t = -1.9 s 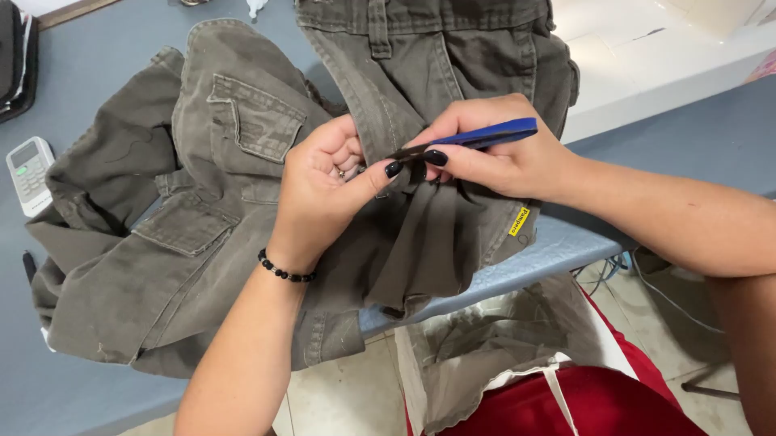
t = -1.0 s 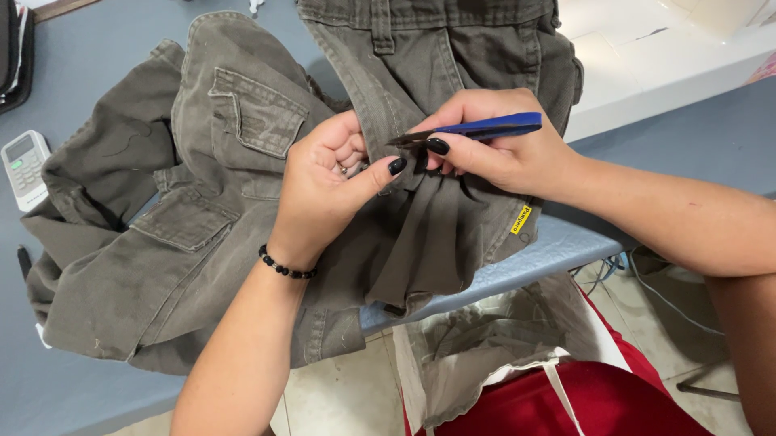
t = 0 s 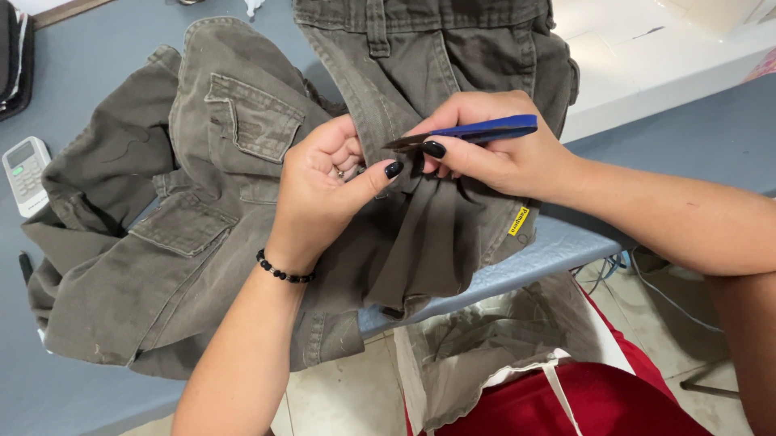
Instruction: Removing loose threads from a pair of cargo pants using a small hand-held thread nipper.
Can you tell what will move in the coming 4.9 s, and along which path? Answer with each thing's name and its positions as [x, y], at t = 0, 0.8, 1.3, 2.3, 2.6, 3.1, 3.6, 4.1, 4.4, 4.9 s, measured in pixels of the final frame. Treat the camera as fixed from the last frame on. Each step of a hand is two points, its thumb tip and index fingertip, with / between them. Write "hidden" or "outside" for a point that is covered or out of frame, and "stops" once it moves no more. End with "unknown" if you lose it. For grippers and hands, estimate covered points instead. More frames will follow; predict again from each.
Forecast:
blue-handled thread nipper: [462, 134] [461, 134] [460, 137] [476, 120] [456, 139] [475, 125] [457, 116] [454, 127] stops
left hand: [396, 163]/[365, 167] [396, 163]/[387, 150] [394, 162]/[362, 169] [375, 165]/[385, 150] [384, 154]/[382, 155] [378, 152]/[341, 169] [377, 156]/[377, 154] [375, 156]/[364, 166] [374, 158]/[379, 151] [376, 158]/[368, 165]
right hand: [432, 143]/[411, 141] [429, 144]/[411, 142] [431, 146]/[408, 140] [444, 129]/[418, 132] [431, 158]/[420, 135] [466, 110]/[439, 127] [453, 113]/[424, 106] [445, 130]/[426, 125] stops

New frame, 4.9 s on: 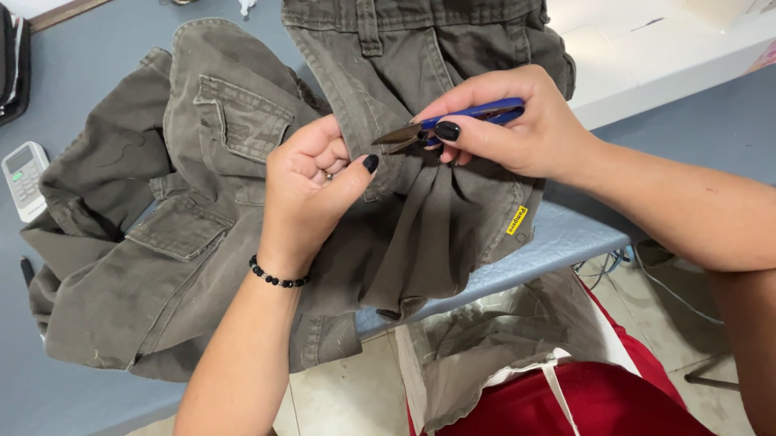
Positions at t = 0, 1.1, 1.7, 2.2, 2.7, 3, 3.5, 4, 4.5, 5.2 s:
blue-handled thread nipper: [450, 125] [449, 129] [452, 181] [449, 125] [454, 128] [453, 126] [450, 135] stops
left hand: [369, 158]/[361, 165] [367, 161]/[320, 173] [373, 154]/[341, 170] [363, 159]/[338, 173] [370, 154]/[371, 138] [366, 163]/[374, 130] [365, 160]/[350, 168] [364, 165]/[368, 158] [369, 165]/[374, 142] [368, 165]/[355, 148]
right hand: [439, 127]/[422, 125] [441, 134]/[420, 129] [431, 209]/[407, 193] [443, 124]/[421, 121] [444, 128]/[427, 126] [442, 126]/[427, 123] [438, 137]/[422, 136] [437, 133]/[421, 131] stops

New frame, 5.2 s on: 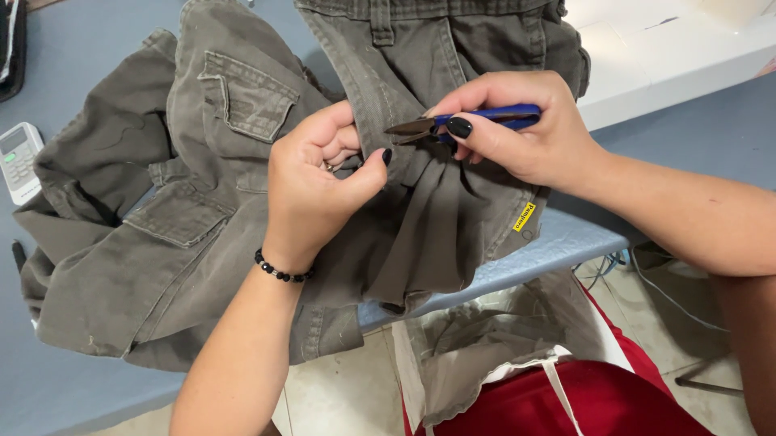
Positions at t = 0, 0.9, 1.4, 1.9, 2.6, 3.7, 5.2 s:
left hand: [377, 154]/[365, 136] [374, 153]/[365, 158] [374, 153]/[381, 148] [375, 153]/[389, 134] [374, 152]/[394, 127] [374, 152]/[394, 127] [366, 148]/[391, 133]

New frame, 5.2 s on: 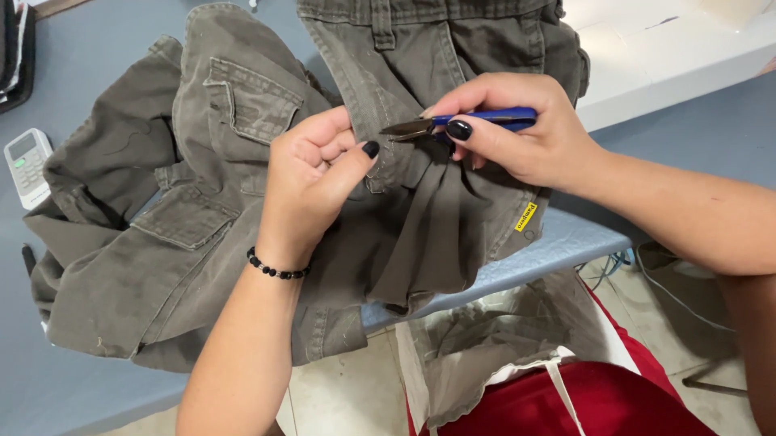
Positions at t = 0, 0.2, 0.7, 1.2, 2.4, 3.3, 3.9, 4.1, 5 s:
olive green cargo pants: [326, 179] [324, 181] [331, 185] [339, 188] [345, 177] [349, 179] [333, 188] [334, 182] [317, 173]
blue-handled thread nipper: [458, 124] [462, 141] [465, 115] [452, 111] [447, 126] [453, 106] hidden hidden [667, 31]
left hand: [368, 151]/[392, 135] [376, 142]/[319, 164] [385, 165]/[383, 117] [385, 162]/[378, 103] [372, 159]/[384, 144] [364, 123]/[340, 169] [357, 129]/[336, 174] [346, 124]/[349, 161] [363, 119]/[333, 179]
right hand: [458, 124]/[435, 117] [447, 142]/[435, 141] [458, 109]/[441, 109] [464, 101]/[438, 96] [461, 116]/[439, 109] [497, 97]/[447, 82] unknown

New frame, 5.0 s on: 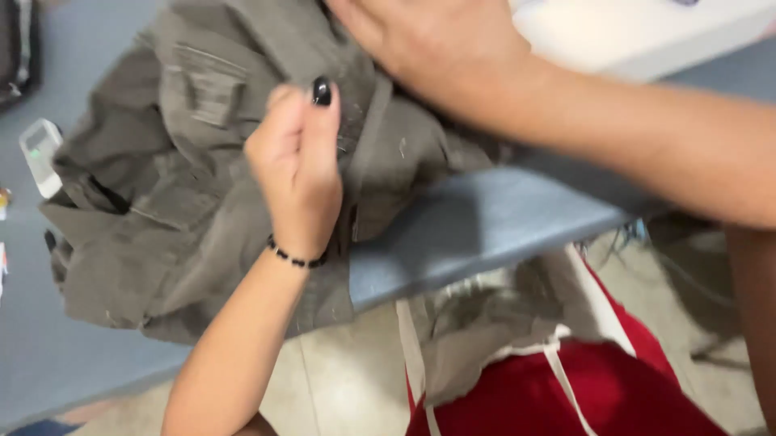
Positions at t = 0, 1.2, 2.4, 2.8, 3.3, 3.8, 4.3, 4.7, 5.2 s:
olive green cargo pants: [281, 151] [263, 165] [267, 166] [268, 163] [288, 158] [292, 161] [291, 174] [318, 172] [306, 170]
blue-handled thread nipper: [683, 2] [683, 2] [683, 2] outside outside outside [421, 97] [573, 313] [599, 314]
left hand: [323, 96]/[299, 157] [327, 114]/[297, 149] [327, 115]/[289, 153] [330, 110]/[297, 150] [328, 108]/[319, 127] [360, 137]/[352, 122] [416, 197]/[408, 176] [336, 156]/[355, 182] [373, 200]/[377, 205]

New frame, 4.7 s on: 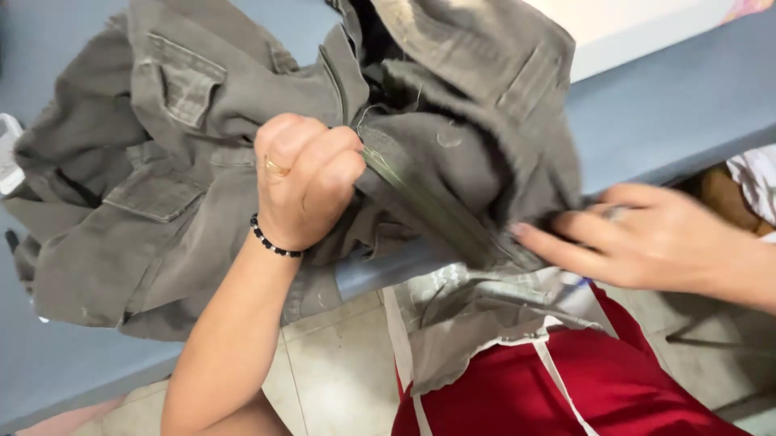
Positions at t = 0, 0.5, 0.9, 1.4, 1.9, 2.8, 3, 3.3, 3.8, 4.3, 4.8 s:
olive green cargo pants: [303, 157] [291, 154] [285, 159] [286, 162] [282, 165] [276, 180] [273, 180] [270, 182] [261, 188] [271, 183] [265, 186]
blue-handled thread nipper: [567, 292] [592, 291] [368, 141] [387, 134] [381, 144] [384, 145] [380, 155] [374, 169] [378, 148] [356, 157] [382, 143]
left hand: [322, 140]/[343, 167] [362, 183]/[366, 189] [389, 215]/[375, 211] [372, 195]/[376, 186] [372, 198]/[360, 206] [362, 203]/[355, 213] [356, 202]/[347, 218] [350, 197]/[345, 217] [344, 200]/[340, 223] stops
right hand: [580, 215]/[528, 226] [572, 280]/[530, 249] [380, 160]/[382, 151] [395, 167]/[390, 156] [388, 174]/[393, 163] [399, 162]/[397, 156] [397, 160]/[389, 160] [382, 173]/[382, 163] [401, 146]/[402, 138] [376, 175]/[385, 158] [393, 154]/[403, 145]

